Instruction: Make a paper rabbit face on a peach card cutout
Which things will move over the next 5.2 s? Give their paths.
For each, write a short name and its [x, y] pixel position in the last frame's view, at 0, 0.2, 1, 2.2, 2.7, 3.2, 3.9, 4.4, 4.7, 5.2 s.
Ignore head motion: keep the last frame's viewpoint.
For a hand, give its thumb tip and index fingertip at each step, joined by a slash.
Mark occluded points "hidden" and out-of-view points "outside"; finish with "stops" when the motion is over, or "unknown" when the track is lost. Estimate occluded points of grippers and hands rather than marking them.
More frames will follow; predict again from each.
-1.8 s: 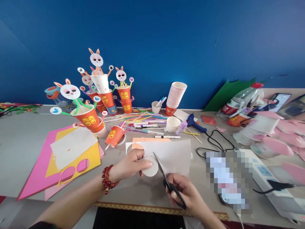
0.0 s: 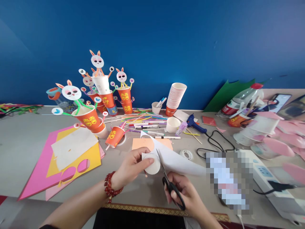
black-handled scissors: [168, 182] [169, 182] [170, 181] [171, 180] [169, 178] [171, 179] [170, 176] [169, 174] stops
white card sheet with green printed back: [175, 160] [175, 160] [175, 161] [171, 162] [171, 161] [180, 173] [183, 178] [181, 175] [180, 174] [180, 173]
left hand: [156, 158]/[152, 161] [156, 158]/[152, 161] [157, 159]/[152, 162] [157, 158]/[153, 160] [154, 154]/[154, 160] [158, 158]/[156, 167] [158, 157]/[154, 166] [157, 156]/[153, 162] [155, 155]/[154, 161] [154, 155]/[154, 160]
right hand: [168, 191]/[168, 192] [168, 191]/[169, 191] [173, 191]/[171, 191] [173, 189]/[171, 189] [172, 186]/[170, 190] [174, 188]/[168, 192] [173, 186]/[169, 190] [174, 184]/[176, 195] [173, 184]/[174, 193] [172, 182]/[174, 193]

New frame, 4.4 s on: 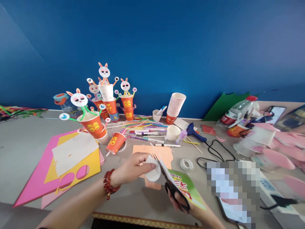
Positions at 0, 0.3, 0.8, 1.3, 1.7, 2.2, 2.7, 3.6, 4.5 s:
right hand: [174, 194]/[176, 207] [173, 193]/[174, 204] [172, 192]/[174, 204] [172, 192]/[177, 204] [171, 193]/[176, 206] [174, 188]/[164, 203] [173, 193]/[162, 199] [172, 195]/[164, 200] [170, 197]/[165, 194]

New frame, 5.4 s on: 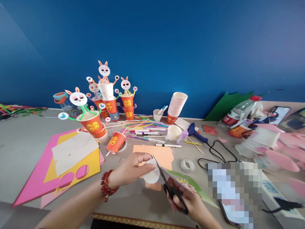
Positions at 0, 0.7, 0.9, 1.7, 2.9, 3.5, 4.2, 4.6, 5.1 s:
black-handled scissors: [167, 184] [168, 185] [168, 185] [170, 188] [172, 190] [171, 190] [171, 192] [170, 191] [167, 186]
white card sheet with green printed back: [185, 183] [184, 180] [184, 180] [182, 179] [180, 175] [178, 173] [176, 173] [176, 173] [169, 168]
left hand: [156, 164]/[151, 171] [154, 165]/[148, 170] [154, 165]/[149, 170] [154, 166]/[154, 172] [155, 166]/[150, 172] [154, 166]/[150, 171] [155, 171]/[154, 175] [155, 170]/[154, 173] [154, 167]/[152, 170]
right hand: [172, 196]/[168, 196] [171, 196]/[171, 198] [174, 198]/[172, 200] [167, 201]/[172, 202] [173, 204]/[177, 203] [173, 205]/[179, 204] [170, 206]/[174, 204] [175, 205]/[174, 204] [172, 200]/[173, 198]

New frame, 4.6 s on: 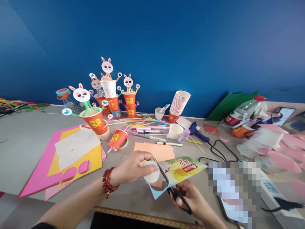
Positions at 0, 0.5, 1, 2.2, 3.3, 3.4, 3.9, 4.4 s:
black-handled scissors: [172, 188] [169, 183] [167, 182] [167, 183] [167, 184] [168, 183] [174, 174] [174, 172]
white paper circle: [152, 172] [149, 167] [148, 167] [144, 166] [143, 165] [142, 165] [128, 159] [130, 159]
white card sheet with green printed back: [177, 170] [170, 166] [165, 177] [162, 177] [161, 176] [160, 174] [154, 171] [154, 171]
left hand: [157, 167]/[156, 170] [156, 164]/[153, 167] [154, 163]/[151, 166] [152, 162]/[147, 166] [150, 162]/[146, 166] [149, 162]/[146, 166] [134, 154]/[133, 158] [134, 153]/[133, 161]
right hand: [176, 201]/[175, 200] [173, 196]/[174, 195] [170, 194]/[173, 195] [169, 196]/[173, 194] [168, 195]/[176, 195] [168, 194]/[177, 194] [172, 180]/[177, 186] [172, 179]/[176, 179]

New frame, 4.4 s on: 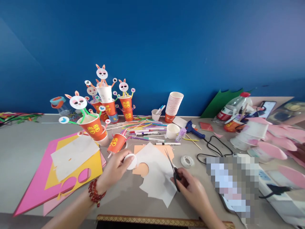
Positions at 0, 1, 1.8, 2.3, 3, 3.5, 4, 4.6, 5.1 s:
black-handled scissors: [174, 171] [181, 169] [168, 177] [170, 173] [172, 173] [173, 166] [169, 162] [165, 160] [159, 156]
white paper circle: [131, 162] hidden hidden hidden hidden [145, 159] [148, 160] stops
white card sheet with green printed back: [155, 172] [154, 161] [151, 154] [151, 153] [152, 143] stops
left hand: [134, 156]/[134, 164] [148, 166]/[150, 168] [152, 163]/[156, 165] [152, 161]/[154, 162] [151, 147]/[153, 150] [145, 153]/[146, 157] [144, 165]/[148, 157] [146, 179]/[149, 164] [146, 181]/[150, 164]
right hand: [173, 178]/[177, 177] [179, 174]/[178, 172] [174, 186]/[169, 174] [175, 182]/[172, 173] [175, 179]/[174, 175] [176, 174]/[177, 173] [172, 167]/[173, 167] [170, 165]/[169, 163] [162, 160]/[161, 159]

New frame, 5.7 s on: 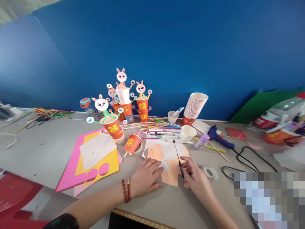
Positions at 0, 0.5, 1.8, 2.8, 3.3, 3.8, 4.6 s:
black-handled scissors: [180, 163] [175, 172] [193, 169] [206, 163] [197, 187] stops
peach card cutout: [168, 167] [168, 167] [173, 167] [168, 159] [168, 153] [171, 157] [171, 158]
left hand: [163, 187]/[165, 171] [174, 174]/[181, 164] [173, 195]/[179, 166] [165, 171]/[174, 161] [162, 154]/[166, 152] [163, 159]/[168, 155] [161, 162]/[167, 156]
right hand: [182, 167]/[179, 160] [176, 181]/[173, 167] [191, 176]/[192, 164] [210, 168]/[204, 162] [200, 194]/[197, 186] [210, 151]/[207, 142] [192, 136]/[193, 126]

